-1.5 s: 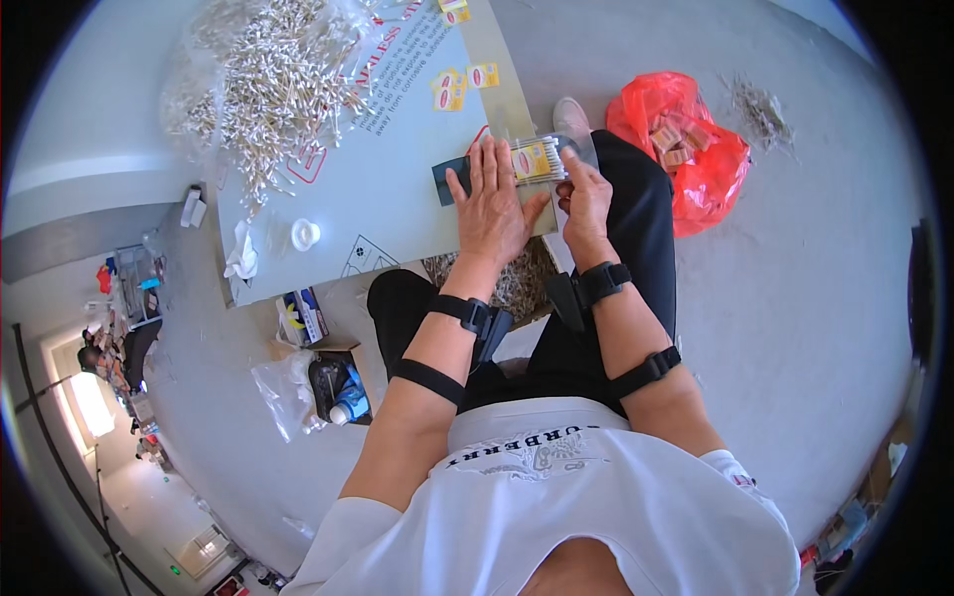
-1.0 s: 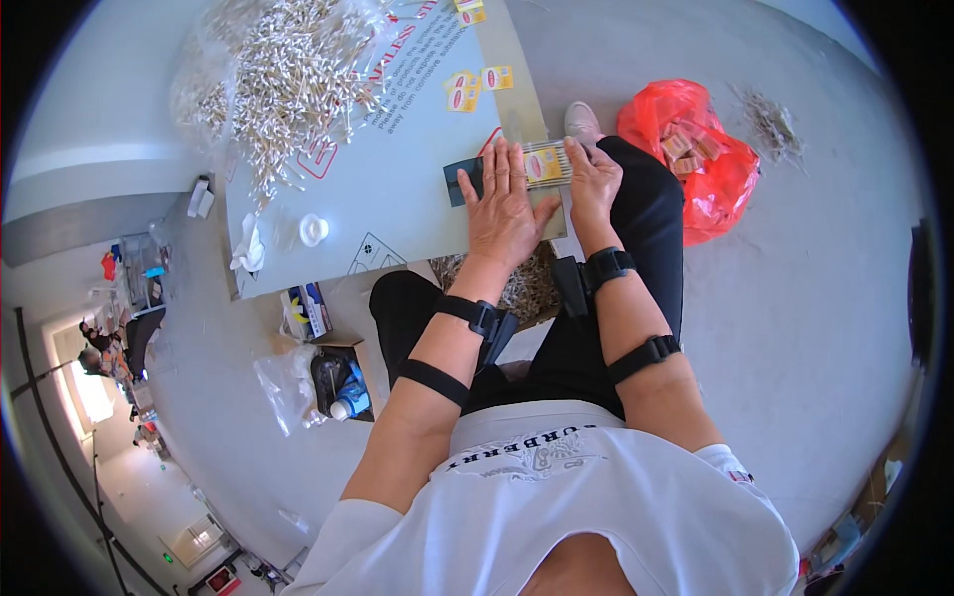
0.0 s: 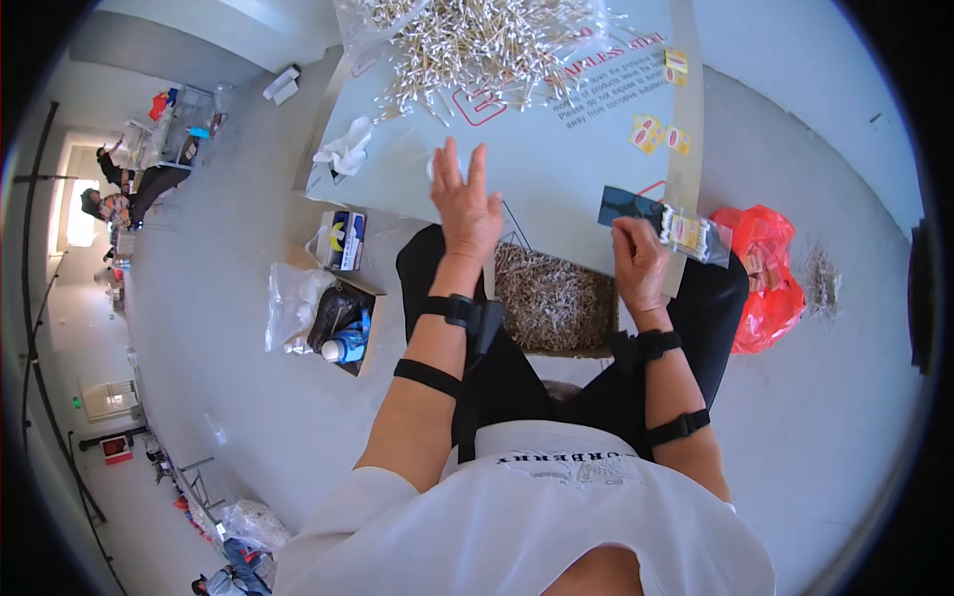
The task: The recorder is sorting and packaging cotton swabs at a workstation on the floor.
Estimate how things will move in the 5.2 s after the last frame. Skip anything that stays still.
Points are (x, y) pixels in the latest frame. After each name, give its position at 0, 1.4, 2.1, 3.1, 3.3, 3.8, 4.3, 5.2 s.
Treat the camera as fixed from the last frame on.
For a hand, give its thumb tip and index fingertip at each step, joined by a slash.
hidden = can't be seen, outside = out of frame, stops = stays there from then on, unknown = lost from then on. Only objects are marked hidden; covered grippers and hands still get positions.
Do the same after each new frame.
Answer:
bunch of wooden cotton swabs: hidden (558, 167) (544, 180) (580, 167) (584, 179) (563, 183) (561, 183) (572, 194)
left hand: (488, 190)/(481, 147) (545, 180)/(545, 161) (522, 182)/(526, 154) (584, 199)/(565, 146) (580, 210)/(570, 159) (563, 210)/(530, 167) (566, 212)/(532, 163) (551, 212)/(550, 196)
right hand: (621, 226)/(621, 223) (597, 182)/(606, 162) (569, 186)/(566, 171) (612, 174)/(610, 164) (609, 176)/(611, 159) (590, 190)/(591, 188) (584, 172)/(588, 171) (605, 234)/(613, 226)

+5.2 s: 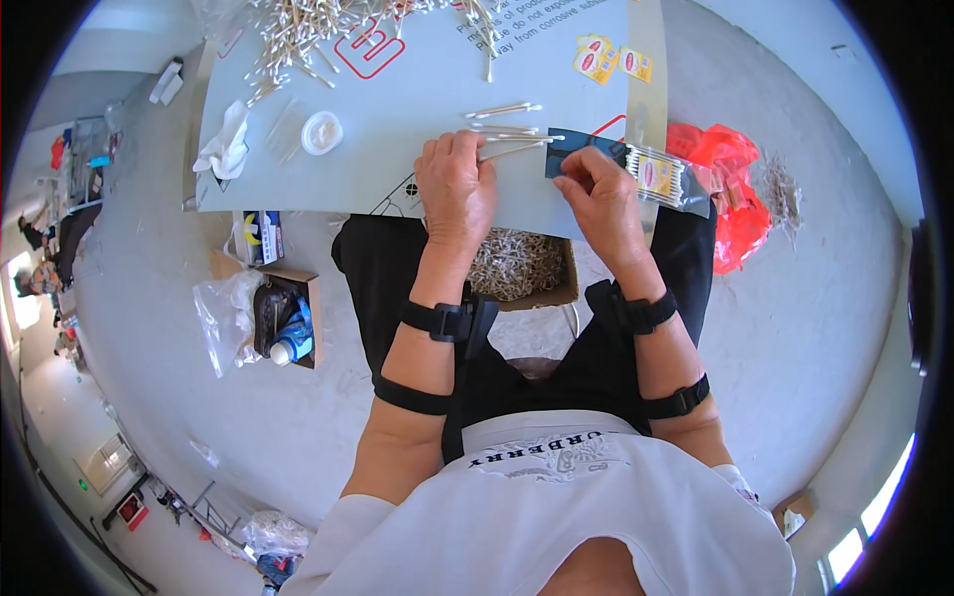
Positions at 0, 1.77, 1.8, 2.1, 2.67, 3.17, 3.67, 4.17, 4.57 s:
few wooden cotton swabs: hidden (484, 32) (480, 34) (501, 77) (506, 92) (506, 92) (511, 97) (516, 129) hidden
left hand: (486, 165)/(482, 147) (466, 56)/(457, 59) (461, 59)/(454, 63) (484, 91)/(470, 90) (456, 52)/(454, 51) (468, 97)/(470, 94) (483, 105)/(479, 99) (497, 96)/(489, 95) (483, 16)/(461, 19)
right hand: (558, 186)/(567, 175) (530, 170)/(538, 151) (530, 170)/(538, 151) (531, 168)/(541, 150) (530, 168)/(540, 155) (529, 165)/(537, 153) (529, 166)/(537, 152) (529, 166)/(542, 153) (531, 169)/(543, 158)

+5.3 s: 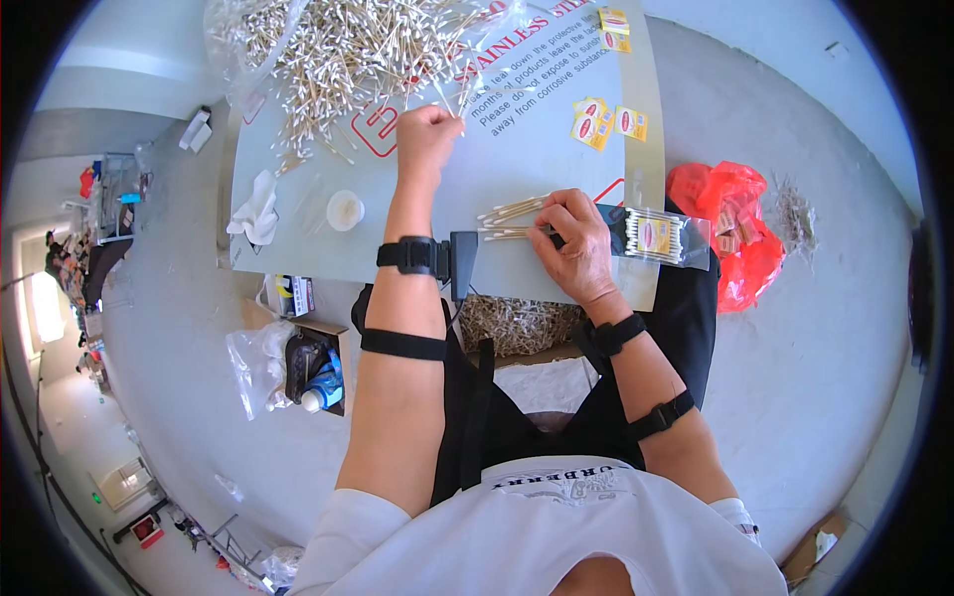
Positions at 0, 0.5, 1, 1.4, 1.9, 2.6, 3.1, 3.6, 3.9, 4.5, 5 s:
bunch of wooden cotton swabs: (513, 219) (509, 220) (516, 218) (537, 202) (531, 208) (559, 211) (553, 206) (558, 210) (565, 211) (557, 206) (556, 209)
pair of wooden cotton swabs: (450, 101) (516, 168) (534, 173) hidden hidden hidden hidden hidden hidden hidden hidden
left hand: (459, 124)/(455, 128) (444, 136)/(444, 133) (519, 177)/(513, 173) (547, 227)/(520, 169) (521, 194)/(488, 151) (551, 247)/(538, 188) (551, 243)/(528, 181) (535, 187)/(502, 145) (527, 177)/(512, 145) (517, 238)/(526, 204) (525, 242)/(534, 205)
right hand: (537, 234)/(548, 225) (535, 235)/(545, 227) (535, 234)/(546, 226) (572, 203)/(575, 195) (579, 171)/(572, 152) (590, 217)/(593, 201) (573, 235)/(574, 229) (602, 187)/(599, 164) (605, 186)/(603, 163) (577, 248)/(580, 246) (576, 243)/(582, 239)

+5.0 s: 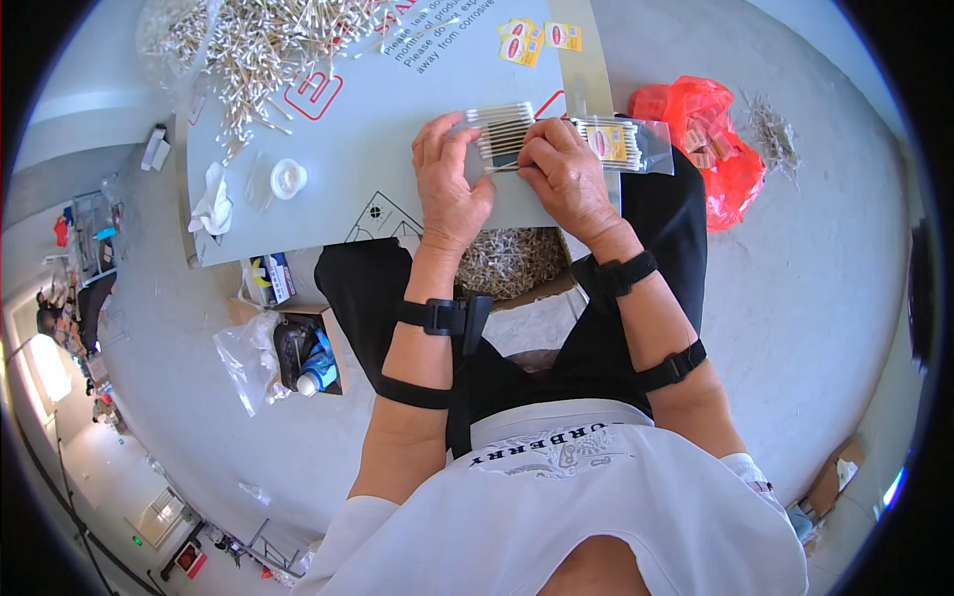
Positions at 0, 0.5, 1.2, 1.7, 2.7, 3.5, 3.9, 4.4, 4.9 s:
bunch of wooden cotton swabs: (501, 134) (502, 136) (517, 138) (523, 138) (558, 140) (575, 142) (580, 142) hidden hidden
left hand: (475, 174)/(476, 133) (465, 151)/(469, 113) (488, 116)/(486, 93) (520, 141)/(500, 98) (563, 175)/(535, 112) (581, 168)/(556, 107) (558, 126)/(522, 86) (564, 113)/(547, 84) (546, 110)/(543, 106)
right hand: (529, 166)/(533, 161) (529, 168)/(532, 159) (549, 114)/(547, 85) (543, 147)/(545, 96) unknown

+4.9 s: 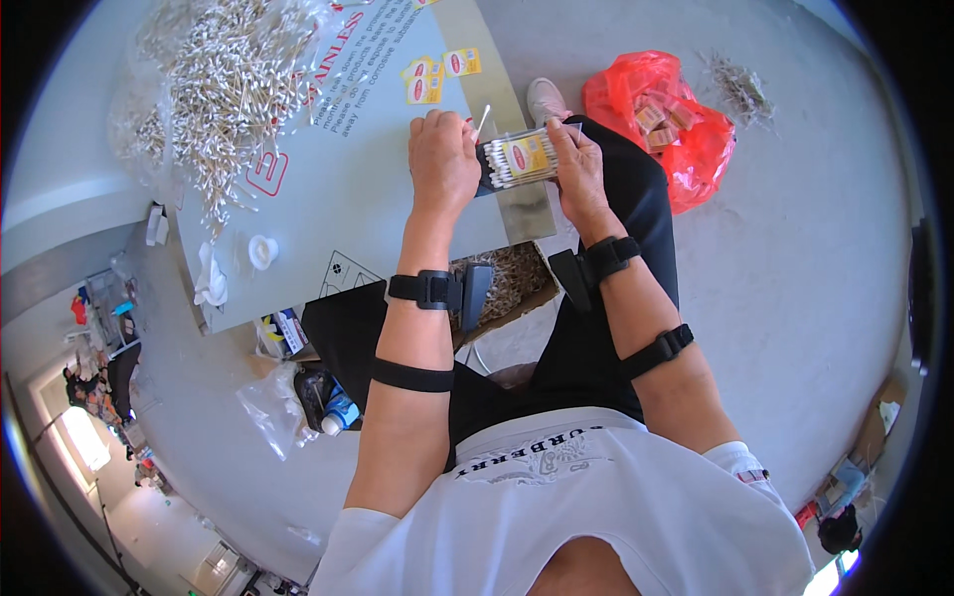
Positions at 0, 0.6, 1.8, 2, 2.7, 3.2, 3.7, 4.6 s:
left hand: (471, 136)/(465, 134) (451, 139)/(445, 136) (483, 137)/(474, 113) (485, 131)/(479, 103) (474, 148)/(463, 114) (477, 153)/(454, 123) (474, 155)/(444, 129) (275, 113)/(267, 112)
right hand: (552, 119)/(537, 135) (551, 119)/(536, 135) (562, 116)/(544, 137) (560, 114)/(544, 135) (562, 116)/(547, 128) (562, 117)/(547, 142) (582, 115)/(575, 120) (439, 189)/(435, 187)

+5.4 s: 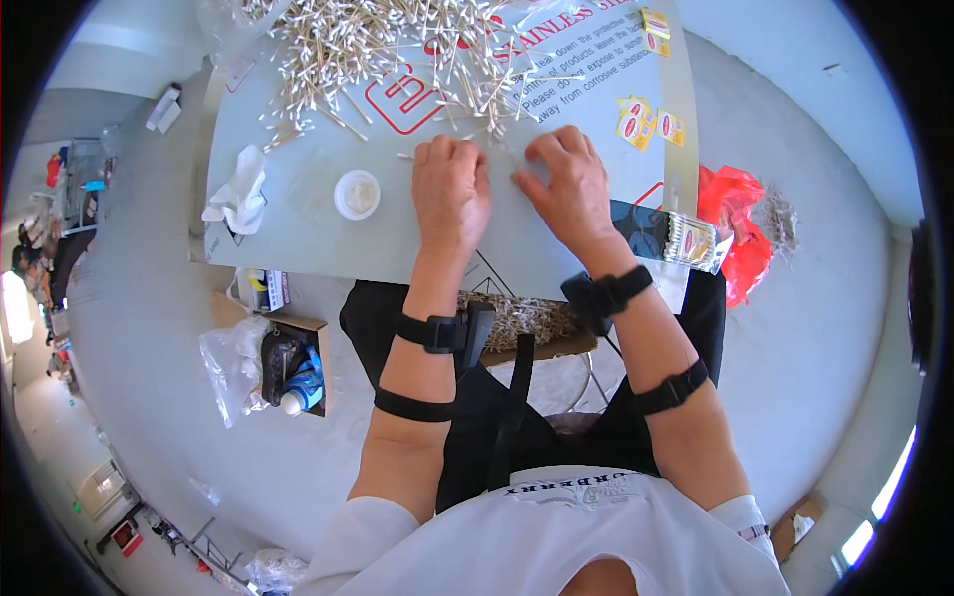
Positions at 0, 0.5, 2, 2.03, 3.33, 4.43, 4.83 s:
small bunch of wooden cotton swabs: (447, 149) (507, 177) (505, 202) (499, 201) (526, 200) stops
left hand: (476, 169)/(475, 158) (479, 186)/(480, 172) (474, 179)/(484, 159) (473, 178)/(483, 155) (490, 171)/(505, 135) (496, 204)/(506, 171) (505, 211)/(511, 168)
right hand: (525, 172)/(536, 158) (555, 188)/(553, 184) (510, 173)/(528, 168) (498, 167)/(519, 162) (539, 141)/(548, 140) (563, 181)/(562, 174) (550, 211)/(553, 177)

